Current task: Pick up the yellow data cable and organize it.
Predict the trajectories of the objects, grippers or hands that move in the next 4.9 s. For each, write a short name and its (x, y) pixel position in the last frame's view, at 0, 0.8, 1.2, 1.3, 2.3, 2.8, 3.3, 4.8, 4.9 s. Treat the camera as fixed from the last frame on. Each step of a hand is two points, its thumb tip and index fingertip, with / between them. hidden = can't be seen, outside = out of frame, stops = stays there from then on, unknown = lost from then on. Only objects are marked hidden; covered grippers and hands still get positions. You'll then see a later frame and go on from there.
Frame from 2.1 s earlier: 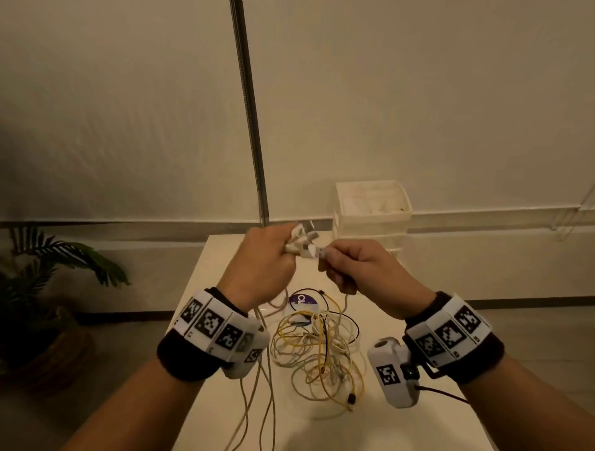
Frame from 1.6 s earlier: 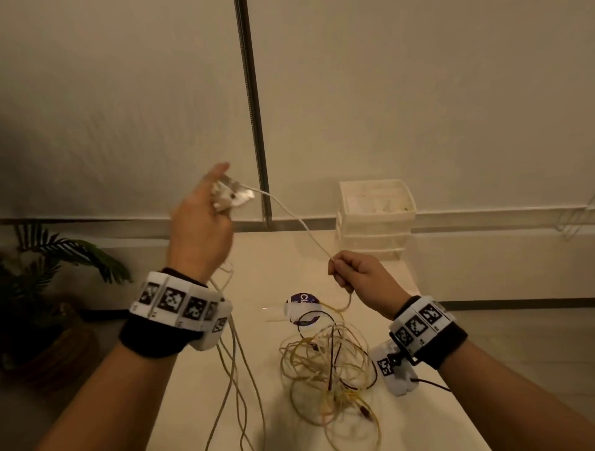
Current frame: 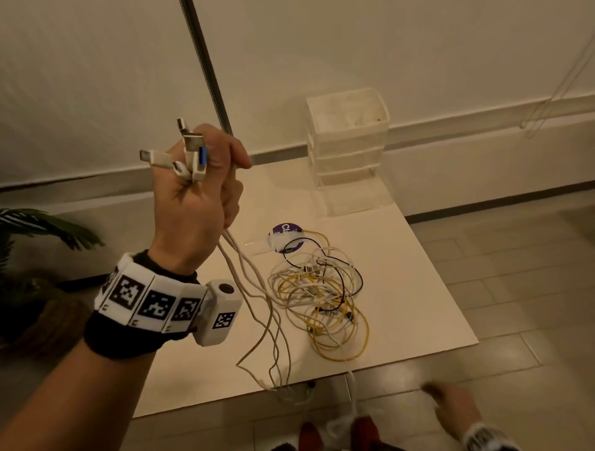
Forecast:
bundle of data cables: (234, 253) (260, 244) (271, 224) (281, 219) (226, 168) (161, 176) (173, 176) (239, 280) (240, 277)
yellow data cable with black plug: (327, 318) (334, 303) (344, 244) (341, 216) (289, 183) (282, 197) (293, 198) (297, 192) (301, 191)
thin black cable: (325, 274) (325, 274) (330, 268) (336, 260) (336, 275) (322, 278) stops
left hand: (216, 128)/(242, 159) (247, 134)/(275, 176) (276, 97)/(295, 143) (290, 88)/(309, 134) outside/(177, 44) outside/(95, 27) outside/(136, 44) (286, 164)/(290, 170) (285, 164)/(286, 171)
right hand: (441, 402)/(414, 390) (352, 309)/(353, 305) (370, 188)/(369, 184) (357, 155)/(359, 148) (300, 198)/(293, 213) (299, 223)/(302, 232) (320, 257)/(316, 255) (297, 179)/(282, 184) (295, 176)/(279, 181)

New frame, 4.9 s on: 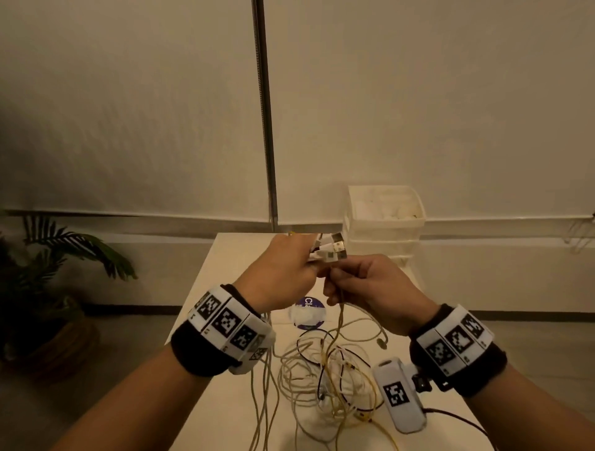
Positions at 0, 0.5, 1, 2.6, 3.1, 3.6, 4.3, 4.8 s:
bundle of data cables: (262, 363) (234, 266) (268, 360) (232, 326) (222, 333) (236, 356) (256, 352) (272, 307)
yellow data cable with black plug: (340, 314) (302, 243) (338, 278) (327, 312) (276, 384) (286, 423) (283, 400) (290, 342)
yellow data cable with yellow plug: hidden hidden hidden (295, 381) (295, 381) (295, 381) (373, 396) (373, 297)
left hand: (324, 260)/(324, 267) (211, 111)/(212, 127) (331, 259)/(355, 234) (254, 219)/(257, 230) (217, 206)/(228, 207) (201, 233)/(235, 254) (250, 244)/(272, 262) (299, 212)/(305, 213)
right hand: (331, 273)/(316, 275) (344, 317)/(339, 323) (344, 289)/(337, 302) (439, 351)/(390, 325) unknown

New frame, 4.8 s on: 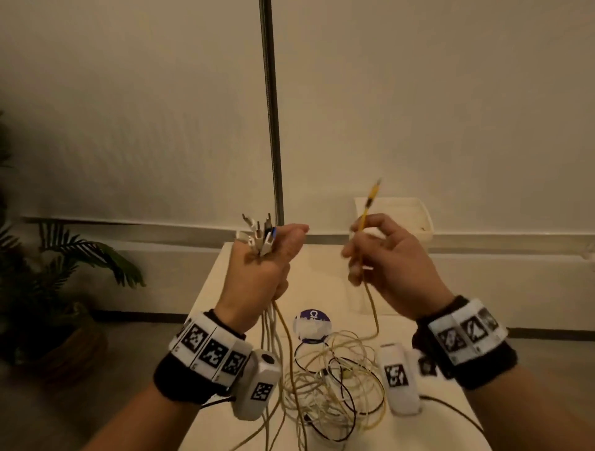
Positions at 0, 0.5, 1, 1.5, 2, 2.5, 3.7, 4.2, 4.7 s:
bundle of data cables: (272, 325) (297, 322) (286, 309) (284, 315) (242, 343) (262, 342) hidden hidden hidden
yellow data cable with black plug: (290, 363) hidden hidden hidden (263, 378) (281, 393) hidden hidden hidden
yellow data cable with yellow plug: (375, 321) (317, 356) (301, 298) (303, 312) (317, 317) (343, 285) hidden hidden hidden
left hand: (301, 229)/(308, 230) (320, 226)/(312, 260) (291, 211)/(278, 248) (260, 206)/(271, 247) (311, 263)/(309, 268) (287, 260)/(300, 269) unknown
right hand: (354, 236)/(351, 230) (311, 279)/(311, 280) (309, 304)/(300, 313) (311, 321)/(301, 333) (347, 321)/(355, 343) (350, 294)/(351, 316) unknown

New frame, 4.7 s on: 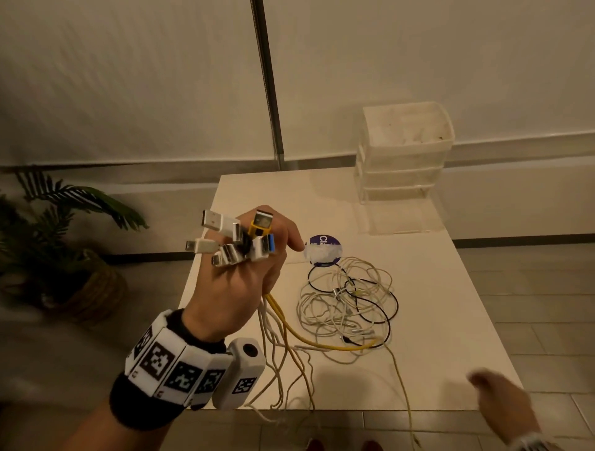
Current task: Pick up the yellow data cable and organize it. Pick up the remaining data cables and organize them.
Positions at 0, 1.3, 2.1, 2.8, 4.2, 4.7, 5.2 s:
bundle of data cables: hidden (311, 247) (315, 252) (298, 224) (264, 191) (300, 268) (290, 213)
yellow data cable with yellow plug: hidden (327, 271) (323, 262) (318, 251) (294, 227) (308, 233) (316, 238)
thick white data cable: (339, 307) (382, 205) (381, 216) (334, 210) (321, 203) (390, 244) (360, 163)
thin black cable: (358, 302) (375, 272) (381, 268) (359, 289) (338, 293) (355, 282) (354, 289)

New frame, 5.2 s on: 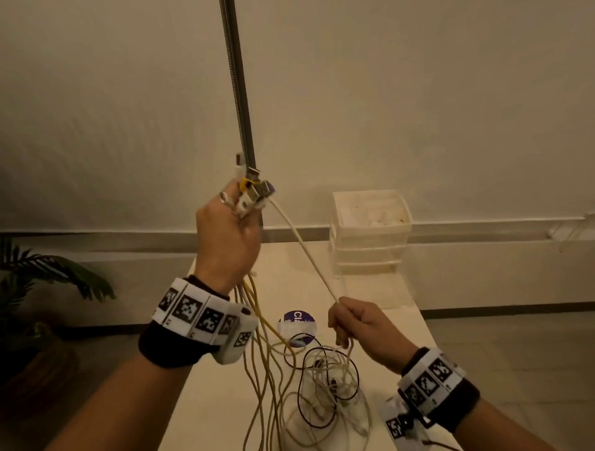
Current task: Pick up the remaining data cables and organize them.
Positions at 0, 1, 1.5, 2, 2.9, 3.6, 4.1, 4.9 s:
bundle of data cables: (253, 312) (241, 354) (234, 389) (223, 445) (249, 412) (282, 325) (287, 332) (274, 358)
thick white data cable: (316, 268) (318, 303) (309, 361) outside hidden hidden hidden hidden
cream data cable with yellow plug: hidden (326, 419) (326, 419) (326, 419) (337, 402) (351, 330) (350, 331) (363, 347)
left hand: (265, 192)/(270, 182) (248, 233)/(259, 245) unknown
right hand: (334, 306)/(332, 326) (356, 354)/(351, 377) unknown

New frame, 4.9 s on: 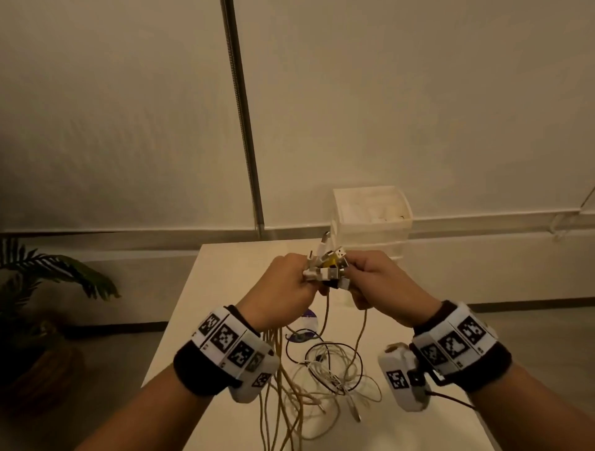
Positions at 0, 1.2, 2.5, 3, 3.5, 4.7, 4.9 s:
bundle of data cables: (275, 349) (279, 360) (263, 376) (262, 386) (260, 400) (281, 366) (277, 351)
cream data cable with yellow plug: (361, 335) (349, 327) (350, 325) (344, 370) (338, 426) hidden hidden
thin white data cable: hidden hidden (356, 418) (356, 418) (356, 418) (364, 328) (364, 320)
left hand: (322, 272)/(321, 290) (318, 274)/(332, 271) (278, 279)/(285, 293) unknown
right hand: (339, 262)/(337, 281) (337, 273)/(326, 287) (380, 353)/(378, 378) unknown

